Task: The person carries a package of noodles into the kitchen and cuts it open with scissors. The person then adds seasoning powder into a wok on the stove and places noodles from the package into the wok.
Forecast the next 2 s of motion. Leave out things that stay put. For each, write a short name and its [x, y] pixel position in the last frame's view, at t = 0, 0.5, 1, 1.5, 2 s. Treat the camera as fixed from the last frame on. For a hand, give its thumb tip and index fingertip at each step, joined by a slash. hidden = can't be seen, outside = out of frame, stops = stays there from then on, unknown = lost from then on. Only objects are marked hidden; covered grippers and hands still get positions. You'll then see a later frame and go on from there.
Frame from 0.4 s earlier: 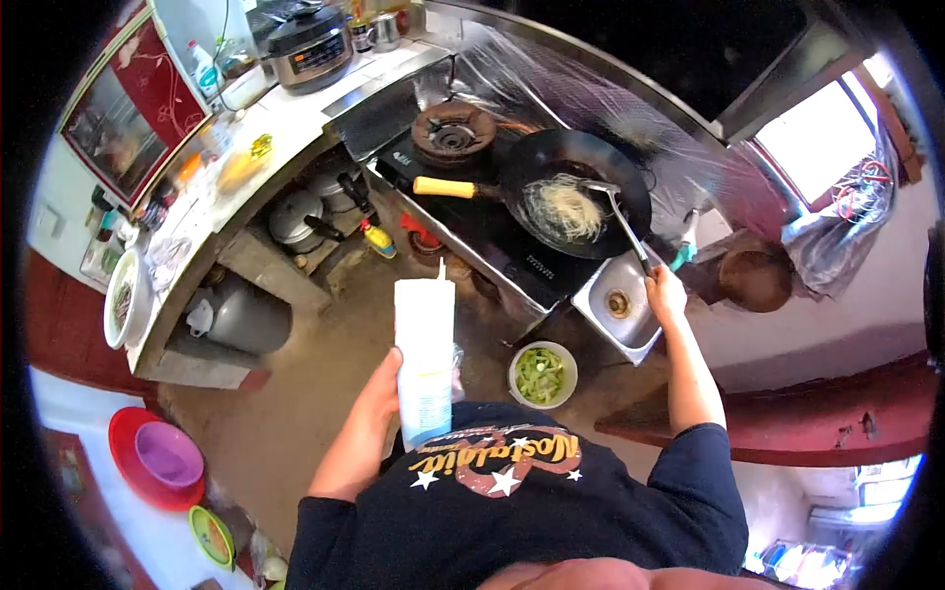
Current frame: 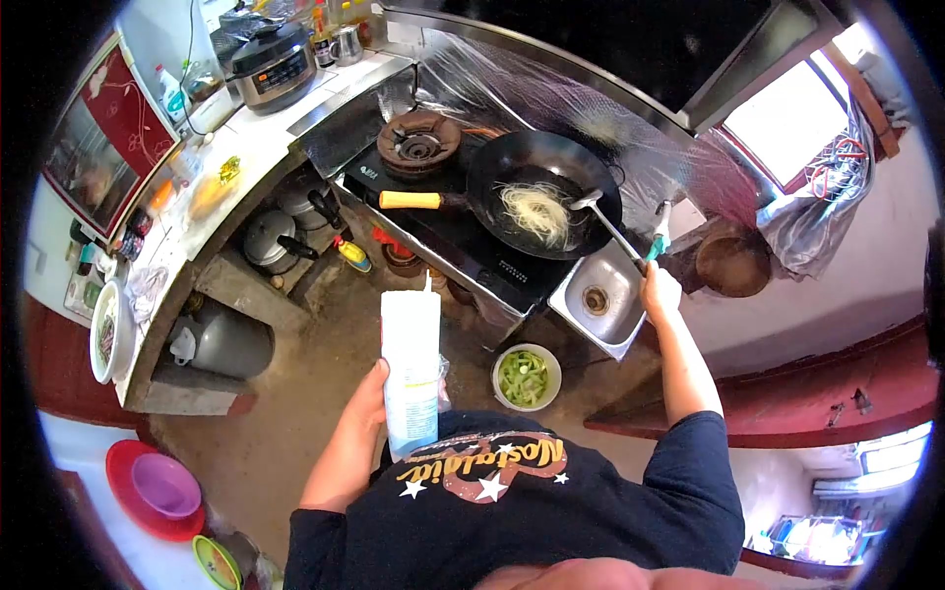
white and blue noodle package: [411, 373] [414, 363] [436, 346] [438, 311] [429, 259]
small bunch of dry noodles: [428, 282] [435, 274] [472, 268] [492, 213] [509, 154]
tangled pale noodles: [534, 212] [528, 205] [518, 197] stops
left hand: [377, 359]/[434, 359] [380, 348]/[435, 350] [407, 331]/[454, 335] [415, 288]/[460, 302] [409, 233]/[456, 260]
right hand: [643, 278]/[648, 268] [649, 272]/[653, 266] [483, 273]/[476, 267] [497, 188]/[498, 197] [502, 158]/[497, 168]

